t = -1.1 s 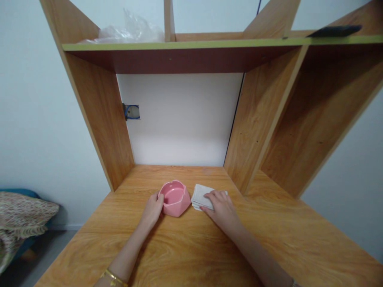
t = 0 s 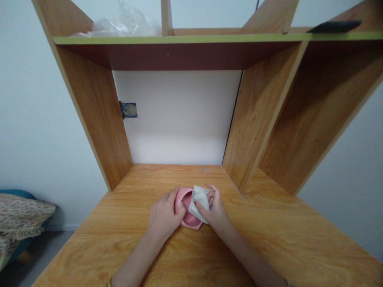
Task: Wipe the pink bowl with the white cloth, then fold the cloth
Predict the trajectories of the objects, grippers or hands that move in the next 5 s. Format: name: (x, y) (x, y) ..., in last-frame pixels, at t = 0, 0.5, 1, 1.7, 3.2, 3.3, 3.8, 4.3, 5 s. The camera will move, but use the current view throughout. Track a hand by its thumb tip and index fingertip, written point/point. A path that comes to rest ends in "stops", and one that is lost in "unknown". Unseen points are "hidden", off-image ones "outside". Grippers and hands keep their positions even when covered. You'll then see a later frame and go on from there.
pink faceted bowl: (187, 209) (194, 205) (196, 196) (194, 198) (196, 195) (199, 193) (195, 196) (192, 196) (194, 203)
white cloth: (200, 203) (209, 207) (209, 206) (208, 209) (209, 209) (210, 208) (207, 213) (210, 209) (209, 215)
left hand: (180, 205)/(179, 189) (192, 210)/(183, 185) (204, 220)/(188, 193) (198, 218)/(187, 191) (200, 217)/(177, 184) (203, 221)/(179, 186) (200, 218)/(186, 193) (198, 217)/(184, 193) (198, 222)/(187, 194)
right hand: (198, 202)/(206, 187) (208, 201)/(206, 188) (202, 195)/(203, 195) (202, 199)/(211, 183) (210, 196)/(215, 181) (210, 194)/(216, 181) (202, 198)/(212, 182) (205, 197)/(216, 179) (206, 202)/(212, 180)

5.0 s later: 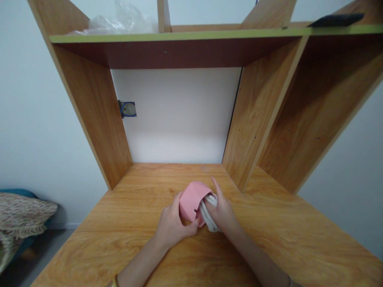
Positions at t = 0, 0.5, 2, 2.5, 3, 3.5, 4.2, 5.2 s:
left hand: (197, 220)/(186, 192) (202, 218)/(185, 192) (199, 216)/(187, 193) (197, 219)/(184, 191) (200, 216)/(178, 184) (197, 217)/(183, 191) (193, 213)/(183, 190) (199, 219)/(185, 196)

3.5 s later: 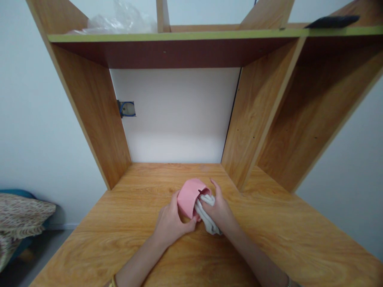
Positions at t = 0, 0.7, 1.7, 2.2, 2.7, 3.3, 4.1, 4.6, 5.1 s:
pink faceted bowl: (191, 198) (190, 204) (192, 202) (192, 198) (192, 196) (191, 206) (192, 197) (189, 204) (195, 193)
left hand: (196, 217)/(182, 191) (192, 213)/(182, 190) (198, 218)/(184, 196) (192, 210)/(176, 183) (197, 215)/(182, 191) (194, 217)/(184, 193) (199, 216)/(180, 187) (192, 214)/(182, 191) (200, 218)/(177, 183)
right hand: (202, 200)/(210, 180) (204, 204)/(206, 180) (202, 200)/(211, 179) (206, 199)/(210, 179) (203, 198)/(211, 180) (202, 206)/(204, 181) (203, 198)/(214, 178) (201, 205)/(204, 181) (208, 195)/(216, 178)

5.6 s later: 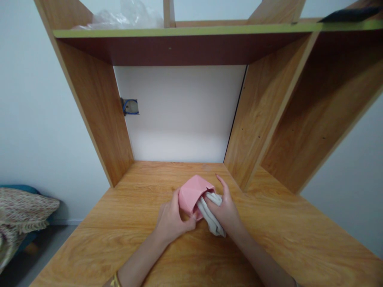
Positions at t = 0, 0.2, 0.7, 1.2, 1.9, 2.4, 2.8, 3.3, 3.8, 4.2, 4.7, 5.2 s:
pink faceted bowl: (194, 195) (194, 199) (195, 199) (196, 194) (194, 201) (196, 194) (193, 202) (192, 205) (195, 195) (193, 200) (194, 199) (196, 193)

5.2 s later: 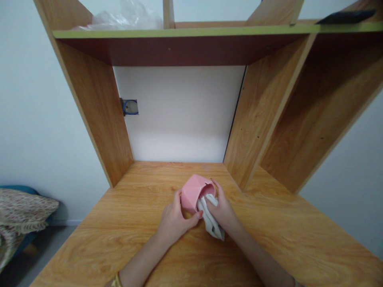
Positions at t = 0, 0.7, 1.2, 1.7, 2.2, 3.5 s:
pink faceted bowl: (196, 193) (194, 203) (199, 192) (195, 197) (193, 204) (192, 205)

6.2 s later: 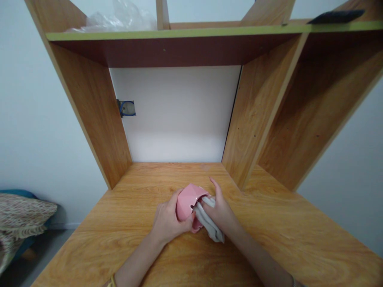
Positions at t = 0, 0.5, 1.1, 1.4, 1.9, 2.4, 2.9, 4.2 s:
pink faceted bowl: (190, 204) (193, 196) (191, 202) (191, 205) (196, 192) (192, 199) (191, 203) (191, 205)
left hand: (192, 214)/(184, 191) (192, 209)/(180, 184) (194, 216)/(184, 189) (193, 216)/(184, 190) (201, 215)/(182, 184) (195, 215)/(183, 193) (192, 211)/(182, 191) (194, 215)/(185, 192)
right hand: (202, 200)/(209, 179) (208, 197)/(214, 178) (202, 199)/(210, 179) (202, 202)/(205, 182) (209, 195)/(212, 181) (206, 197)/(213, 179) (203, 201)/(205, 181) (204, 201)/(207, 180)

